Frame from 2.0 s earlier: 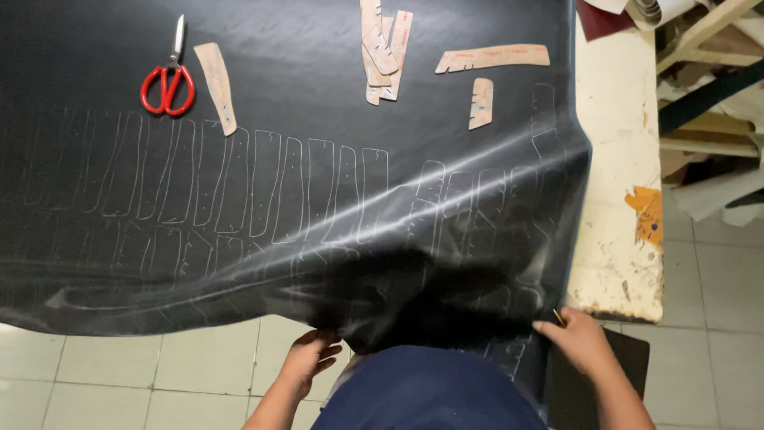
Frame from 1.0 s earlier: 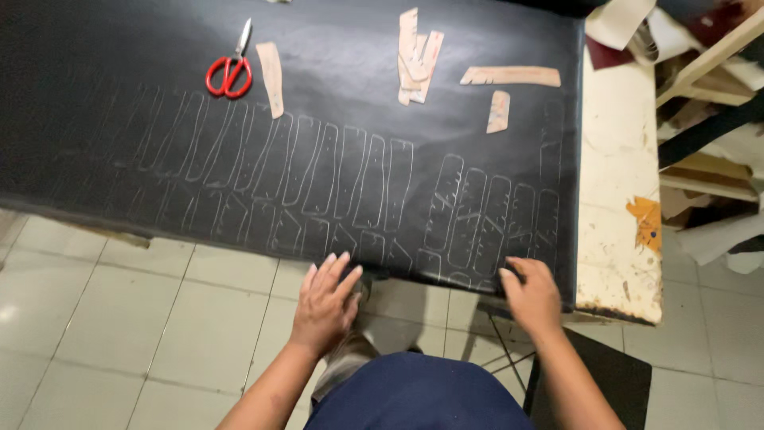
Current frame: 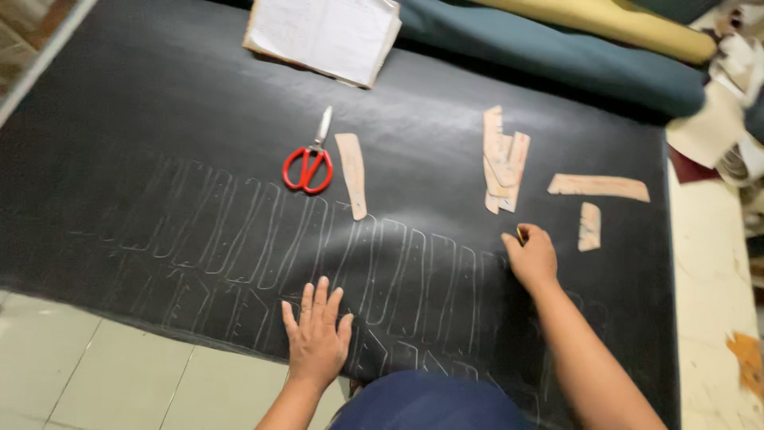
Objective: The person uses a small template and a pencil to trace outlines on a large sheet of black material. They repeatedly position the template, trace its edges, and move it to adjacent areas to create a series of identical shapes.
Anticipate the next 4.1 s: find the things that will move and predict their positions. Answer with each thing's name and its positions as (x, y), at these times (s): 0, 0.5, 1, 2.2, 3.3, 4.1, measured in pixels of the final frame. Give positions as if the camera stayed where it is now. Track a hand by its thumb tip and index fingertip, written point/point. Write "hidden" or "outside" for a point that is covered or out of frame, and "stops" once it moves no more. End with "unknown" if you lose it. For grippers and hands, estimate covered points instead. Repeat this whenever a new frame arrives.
straight rectangular cardboard template: (516, 171) (517, 166) (559, 313) (497, 317) stops
left hand: (349, 318)/(336, 289) (350, 317)/(337, 290) (445, 343)/(458, 311) (488, 361)/(495, 323) stops
right hand: (501, 227)/(519, 220) (506, 193)/(520, 191) (560, 345)/(561, 338) (516, 376)/(511, 344) stops

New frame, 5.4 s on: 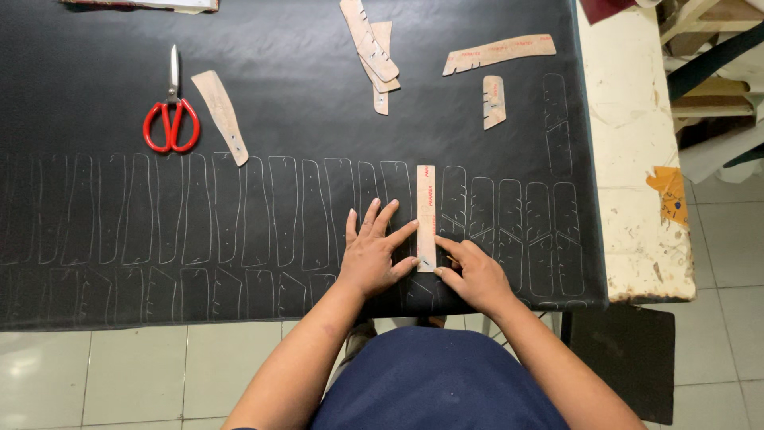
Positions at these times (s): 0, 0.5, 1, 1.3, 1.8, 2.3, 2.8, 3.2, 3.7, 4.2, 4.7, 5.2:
left hand: (415, 262)/(415, 223) (414, 263)/(414, 223) (417, 266)/(415, 224) (413, 269)/(423, 242) (436, 267)/(426, 234) (438, 258)/(427, 240) (429, 265)/(432, 248) (424, 263)/(431, 247) (415, 261)/(432, 241) (417, 266)/(422, 233) (407, 242)/(422, 231) (411, 240)/(419, 228)
right hand: (439, 272)/(435, 239) (437, 276)/(435, 239) (437, 276)/(435, 240) (447, 254)/(445, 241) (423, 224)/(425, 225) (408, 211)/(415, 211) (412, 153)/(416, 152) (432, 152)/(436, 151) (451, 244)/(448, 239) (454, 282)/(451, 277) (431, 280)/(429, 274) (441, 241)/(441, 241)

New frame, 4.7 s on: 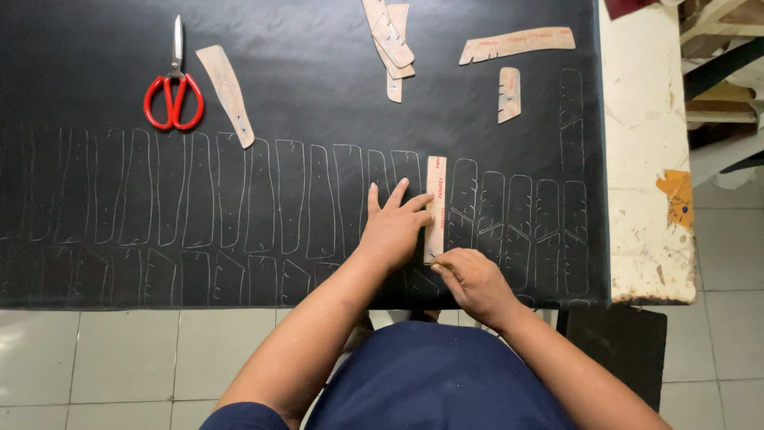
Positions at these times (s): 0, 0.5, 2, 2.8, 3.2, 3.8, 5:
large black material sheet: (307, 146) (307, 146) (307, 146) (307, 146) (311, 149) (320, 152) (323, 153)
straight rectangular cardboard template: (436, 210) (435, 210) (422, 203) (422, 203) (423, 202) (409, 160) (385, 132)
left hand: (414, 230)/(430, 219) (419, 228)/(426, 216) (411, 245)/(406, 220) (412, 244)/(406, 219) (413, 246)/(408, 217) (401, 202)/(393, 171) (387, 177)/(373, 146)
right hand: (439, 270)/(436, 263) (450, 230)/(450, 231) (573, 271)/(572, 259) (506, 280)/(503, 261) (506, 277)/(503, 262) (488, 225)/(480, 212) (533, 279)/(535, 261)

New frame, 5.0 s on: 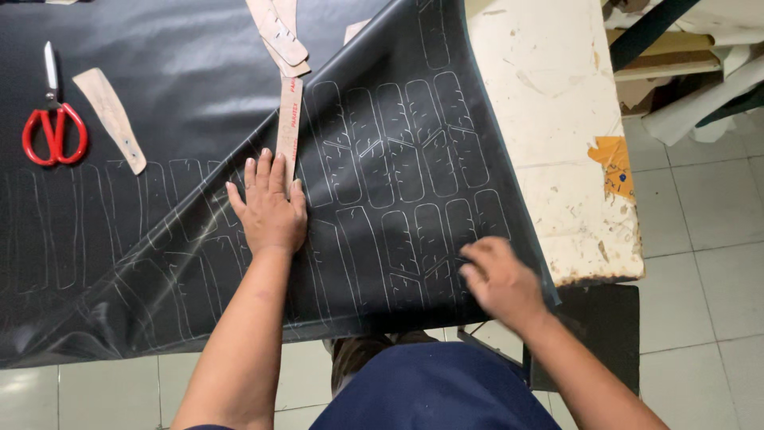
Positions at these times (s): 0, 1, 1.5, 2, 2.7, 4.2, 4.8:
large black material sheet: (257, 161) (238, 149) stops
straight rectangular cardboard template: (288, 135) (287, 127) (316, 164) (331, 195) stops
left hand: (298, 182)/(279, 151) (297, 174)/(277, 142) (316, 213)/(301, 180) (327, 245)/(315, 216) stops
right hand: (463, 271)/(465, 252) (438, 168)/(457, 138) (452, 243)/(464, 209) (468, 289)/(479, 256) (532, 195)/(539, 192) stops

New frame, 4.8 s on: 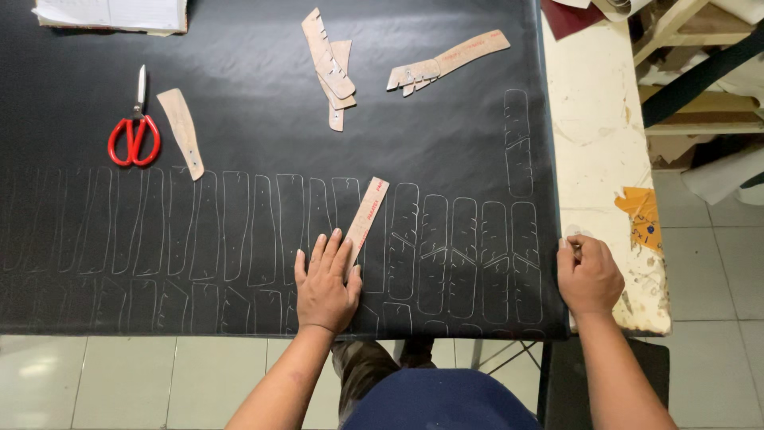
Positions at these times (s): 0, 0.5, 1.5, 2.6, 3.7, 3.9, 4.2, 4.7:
straight rectangular cardboard template: (363, 222) (363, 222) (353, 215) (513, 213) (477, 144) (474, 133) stops
left hand: (356, 269)/(347, 239) (355, 269)/(347, 239) (356, 275)/(343, 239) (334, 243)/(318, 212) (328, 245)/(314, 216) (329, 244)/(315, 215) (329, 245)/(316, 215) (361, 227)/(355, 201)
right hand: (563, 240)/(572, 239) (562, 241)/(572, 239) (448, 251)/(452, 233) (505, 267)/(520, 240) (485, 176)/(491, 176) (477, 165)/(485, 164) (479, 165)/(485, 164) (482, 185)/(489, 165)

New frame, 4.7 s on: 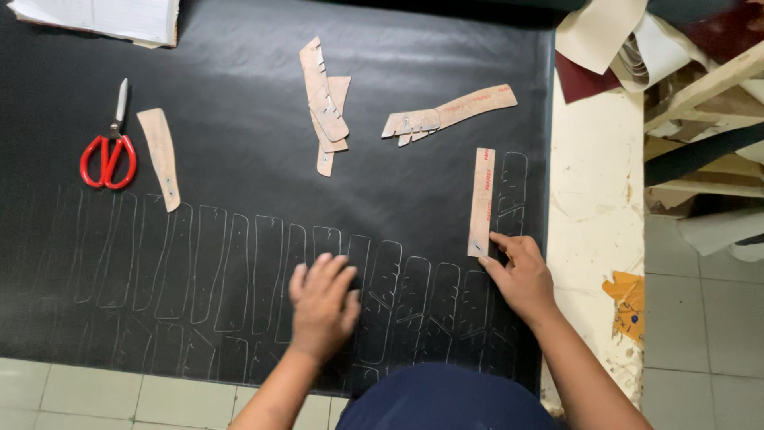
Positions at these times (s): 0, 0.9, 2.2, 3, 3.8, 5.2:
left hand: (353, 293)/(350, 268) (470, 245)/(477, 201) (470, 242)/(476, 200) (500, 275)/(488, 263) (494, 259)/(481, 234) (468, 243)/(484, 214)
right hand: (483, 260)/(493, 238) (482, 258)/(491, 235) (486, 260)/(487, 236) (476, 228)/(478, 231) (478, 167)/(483, 171) (504, 259)/(502, 256)

